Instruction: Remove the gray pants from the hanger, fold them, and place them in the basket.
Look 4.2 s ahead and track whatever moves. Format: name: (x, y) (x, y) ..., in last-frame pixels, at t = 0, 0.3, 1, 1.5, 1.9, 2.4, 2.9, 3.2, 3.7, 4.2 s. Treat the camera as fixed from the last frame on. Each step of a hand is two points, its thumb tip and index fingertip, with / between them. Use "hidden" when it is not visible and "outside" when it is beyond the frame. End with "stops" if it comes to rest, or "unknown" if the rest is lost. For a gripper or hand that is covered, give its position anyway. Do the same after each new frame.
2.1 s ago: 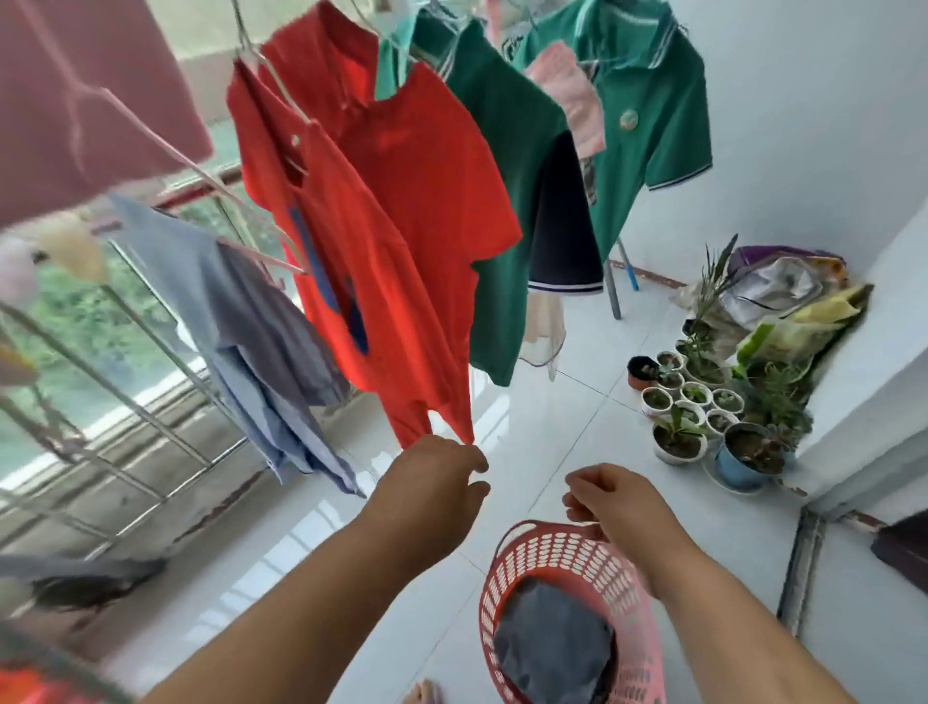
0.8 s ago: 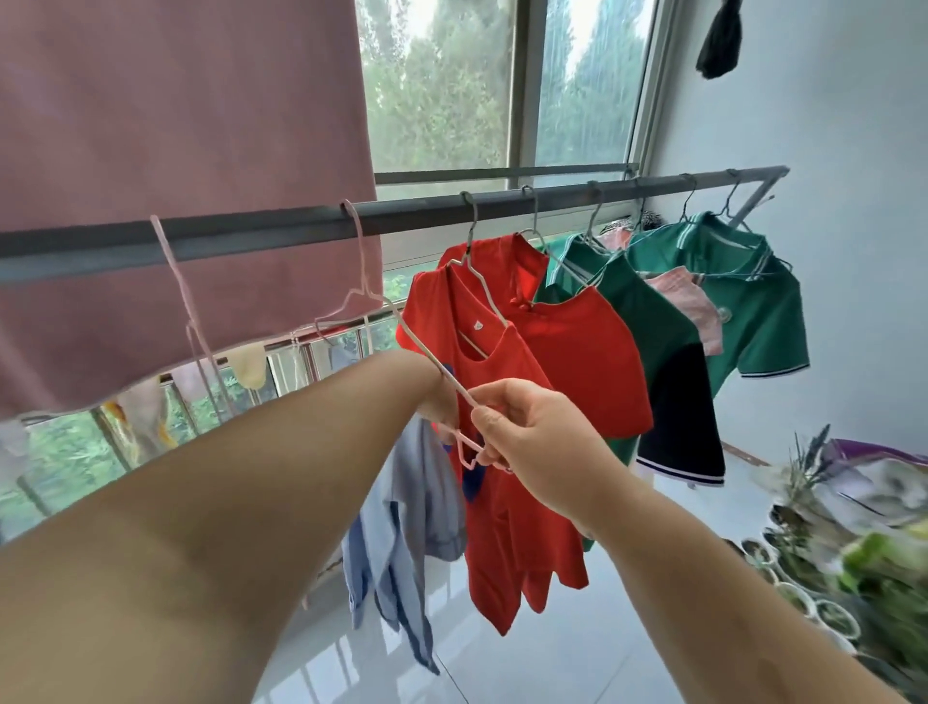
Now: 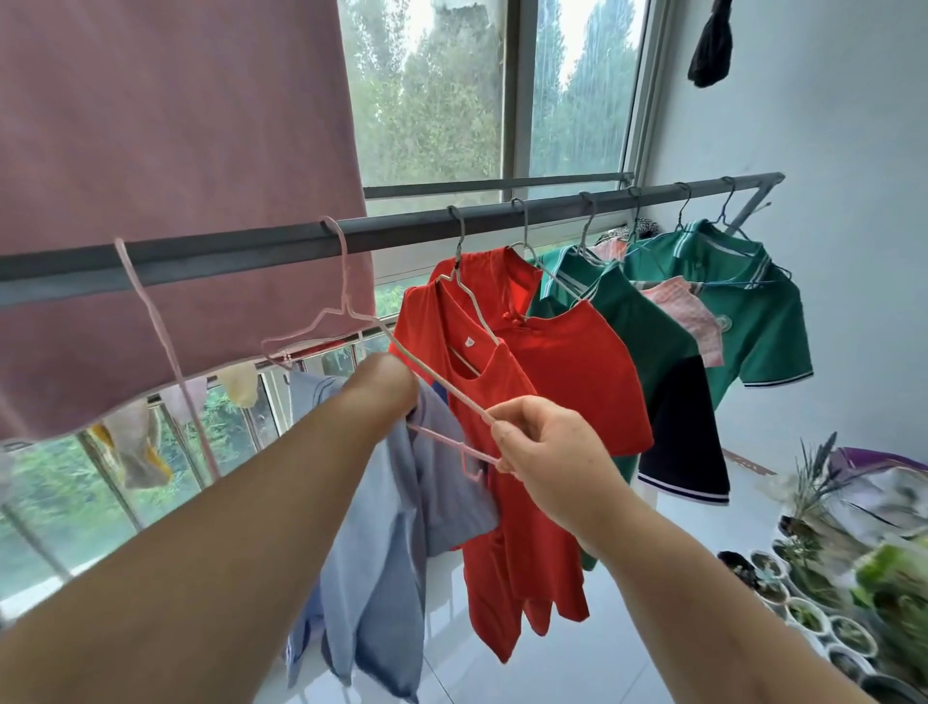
gray pants: (394, 523) (411, 542) (348, 485) (353, 486) (403, 538) (402, 520) (441, 585) (541, 633) outside outside
pink clothes hanger: (370, 360) (370, 363) (360, 379) (371, 372) (375, 371) (372, 375) (402, 373) stops
left hand: (402, 380)/(400, 384) (444, 380)/(431, 407) (390, 502)/(391, 522) (395, 488)/(388, 509) (460, 412)/(461, 419) (371, 463)/(384, 453) (431, 534)/(446, 540) (541, 582)/(567, 608) (733, 572)/(750, 576) outside
right hand: (499, 422)/(482, 424) (530, 385)/(516, 388) (513, 411)/(498, 417) (506, 412)/(494, 416) (511, 410)/(498, 413) (521, 400)/(506, 407) (558, 423)/(552, 403) (617, 555)/(645, 515) (852, 671)/(815, 622) outside

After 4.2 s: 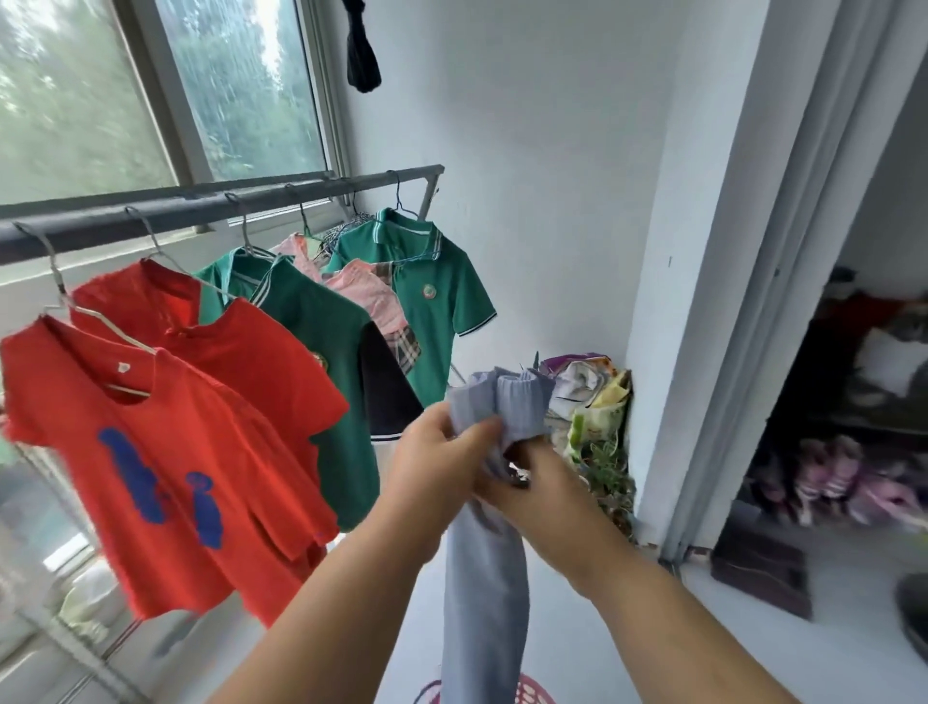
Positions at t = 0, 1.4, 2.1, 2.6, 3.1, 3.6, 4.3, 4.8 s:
gray pants: (486, 552) (484, 432) (483, 425) (470, 411) (498, 425) (502, 427) (483, 432) (483, 426)
left hand: (501, 424)/(497, 421) (403, 284)/(397, 303) (480, 289)/(488, 301) (445, 272)/(449, 275) (458, 334)/(453, 318) (454, 308)/(474, 304) (419, 303)/(438, 301) (423, 309)/(438, 296)
right hand: (463, 465)/(474, 447) (579, 291)/(584, 311) (455, 325)/(466, 274) (510, 305)/(522, 289) (527, 283)/(542, 276) (562, 288)/(572, 281) (542, 294)/(535, 294) (552, 275)/(546, 266)

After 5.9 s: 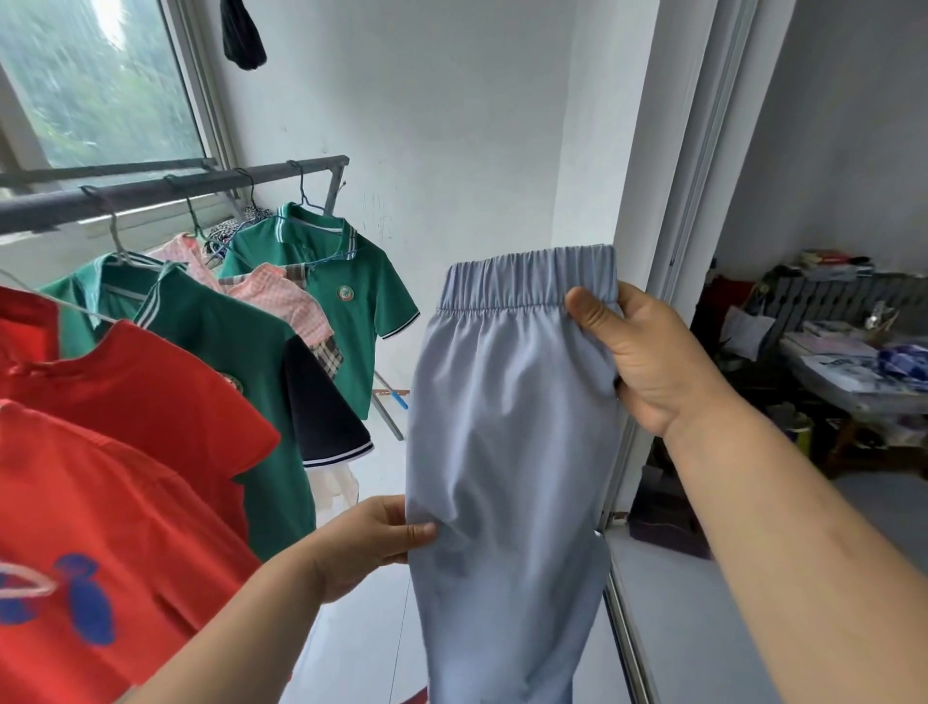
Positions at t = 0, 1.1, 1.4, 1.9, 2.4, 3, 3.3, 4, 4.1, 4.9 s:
gray pants: (510, 486) (474, 504) (466, 504) (453, 565) (429, 609) (468, 630) (461, 636) outside outside outside
left hand: (446, 530)/(452, 524) (433, 423)/(440, 398) (411, 372)/(413, 356) (357, 450)/(355, 437) (329, 495)/(328, 486) (348, 518)/(338, 498) (366, 539)/(369, 526) outside outside outside
right hand: (576, 287)/(557, 278) (656, 368)/(622, 365) (555, 466)/(545, 472) (525, 550)/(527, 550) (530, 506)/(538, 548) (553, 520)/(545, 524) (574, 551)/(569, 555) outside outside outside

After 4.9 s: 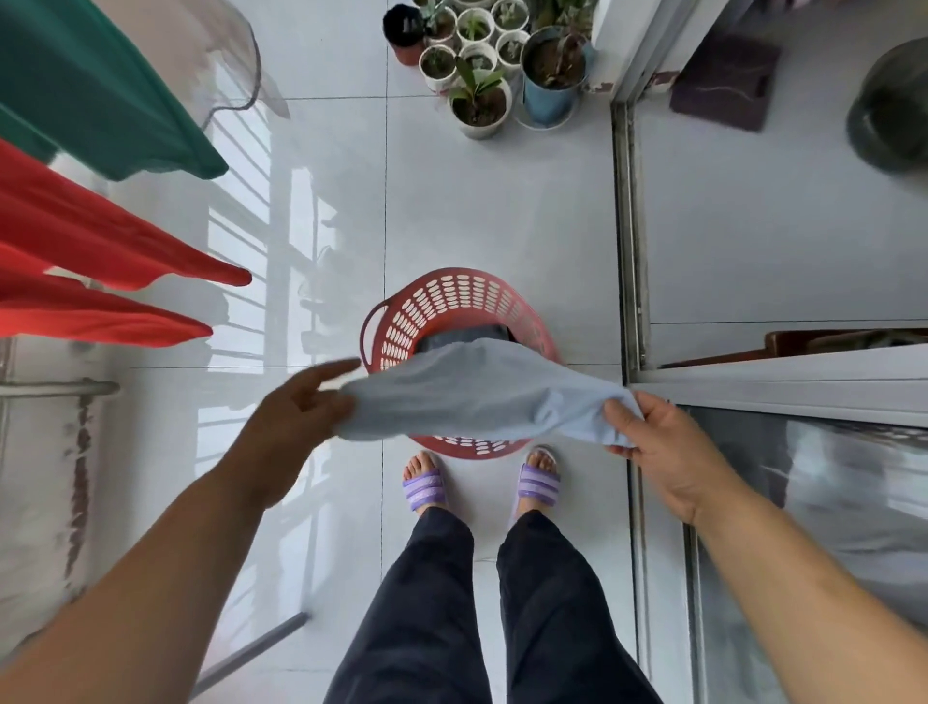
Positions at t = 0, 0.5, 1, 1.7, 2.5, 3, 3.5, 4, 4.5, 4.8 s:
gray pants: (481, 392) (480, 339) (458, 415) (471, 474) (463, 451) (454, 366) (459, 350) (469, 387) (466, 369) (467, 370)
left hand: (352, 397)/(358, 363) (353, 354)/(340, 310) (347, 437)/(357, 424) (351, 481)/(368, 483) (383, 471)/(389, 468) (369, 367)/(370, 358) (401, 412)/(392, 389) (408, 465)/(407, 441) (422, 412)/(413, 390) (410, 363)/(411, 351)
right hand: (604, 404)/(592, 395) (614, 330)/(593, 314) (582, 440)/(575, 447) (591, 478)/(581, 494) (551, 482)/(549, 477) (551, 366)/(540, 351) (552, 402)/(533, 373) (552, 460)/(533, 436) (541, 387)/(530, 384) (528, 349)/(522, 347)

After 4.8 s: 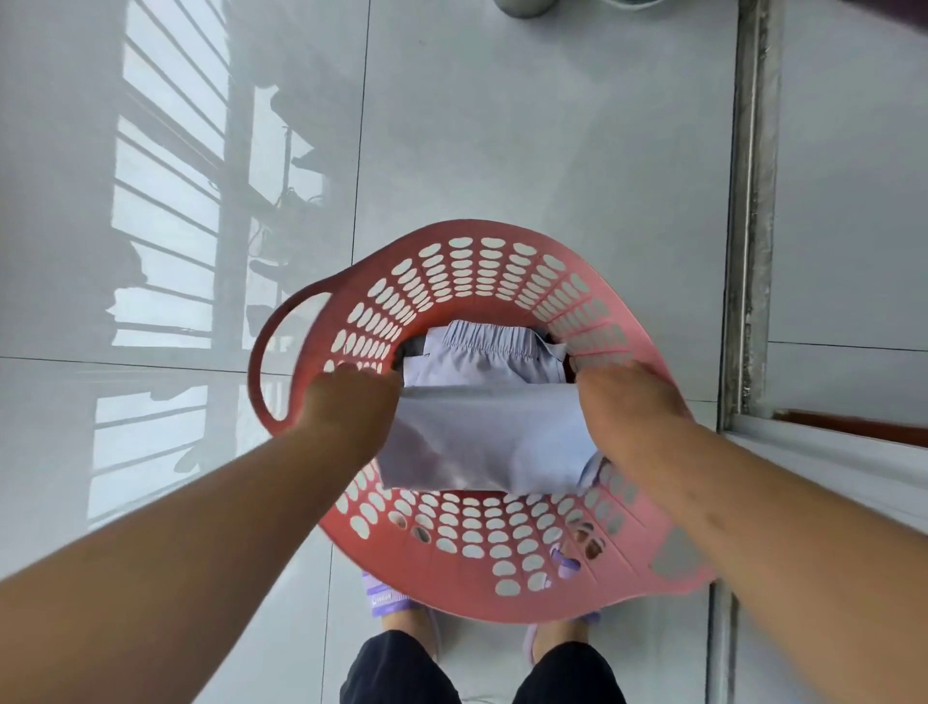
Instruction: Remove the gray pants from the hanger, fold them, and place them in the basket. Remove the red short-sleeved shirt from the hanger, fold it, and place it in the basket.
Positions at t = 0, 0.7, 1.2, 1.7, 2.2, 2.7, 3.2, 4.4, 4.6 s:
gray pants: (486, 421) (477, 407) (487, 393) (479, 391) (486, 390) (481, 396) (478, 407) stops
left hand: (376, 402)/(381, 375) (404, 342)/(408, 319) (439, 339)/(460, 297) (404, 368)/(423, 320) (463, 370)/(463, 320) (402, 423)/(417, 346) (388, 445)/(399, 408) unknown
right hand: (612, 394)/(594, 385) (558, 359)/(554, 324) (569, 356)/(571, 312) (543, 362)/(559, 334) (547, 356)/(561, 335) (527, 331)/(544, 338) (530, 460)/(535, 453) unknown

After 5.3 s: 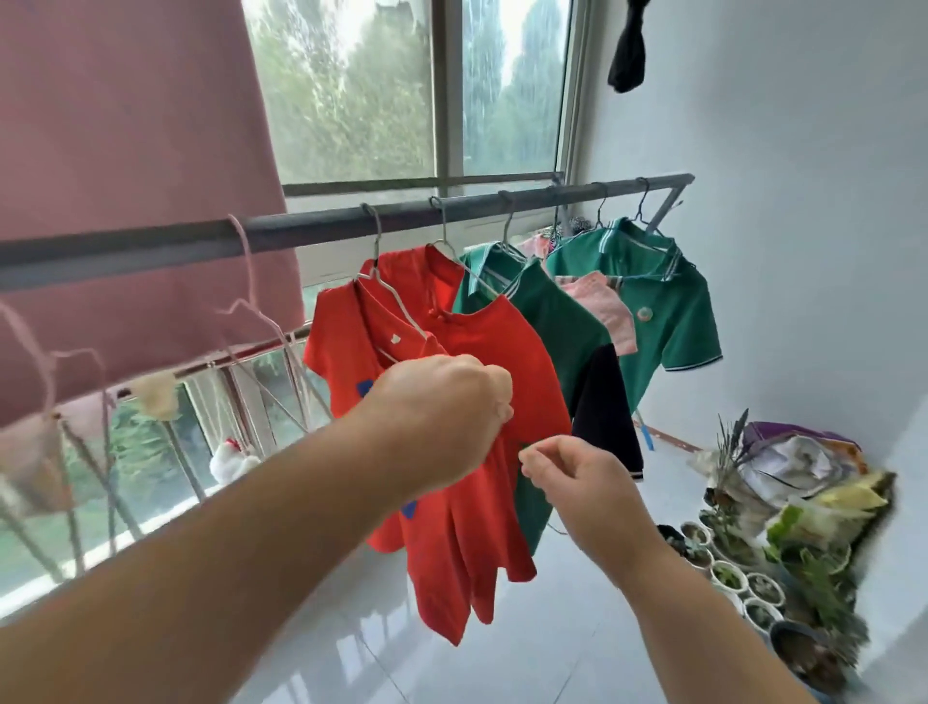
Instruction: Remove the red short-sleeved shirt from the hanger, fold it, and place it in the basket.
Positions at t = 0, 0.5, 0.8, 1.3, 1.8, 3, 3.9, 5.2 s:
red T-shirt with blue print: (428, 486) (433, 445) (436, 439) (461, 455) (475, 465) (706, 641) outside outside
white wire hanger: (384, 298) (384, 298) (389, 302) (396, 298) (455, 303) (378, 313) stops
left hand: (508, 393)/(504, 395) (414, 359)/(439, 338) (413, 352)/(446, 334) (461, 317)/(468, 326) (490, 252)/(490, 261) (617, 490)/(585, 488) (761, 563)/(721, 574) (730, 565)/(721, 581)
right hand: (527, 453)/(522, 466) (452, 392)/(466, 371) (504, 381)/(495, 393) (534, 370)/(525, 376) (566, 406)/(556, 436) (701, 465)/(696, 477) outside (773, 568)/(773, 580)

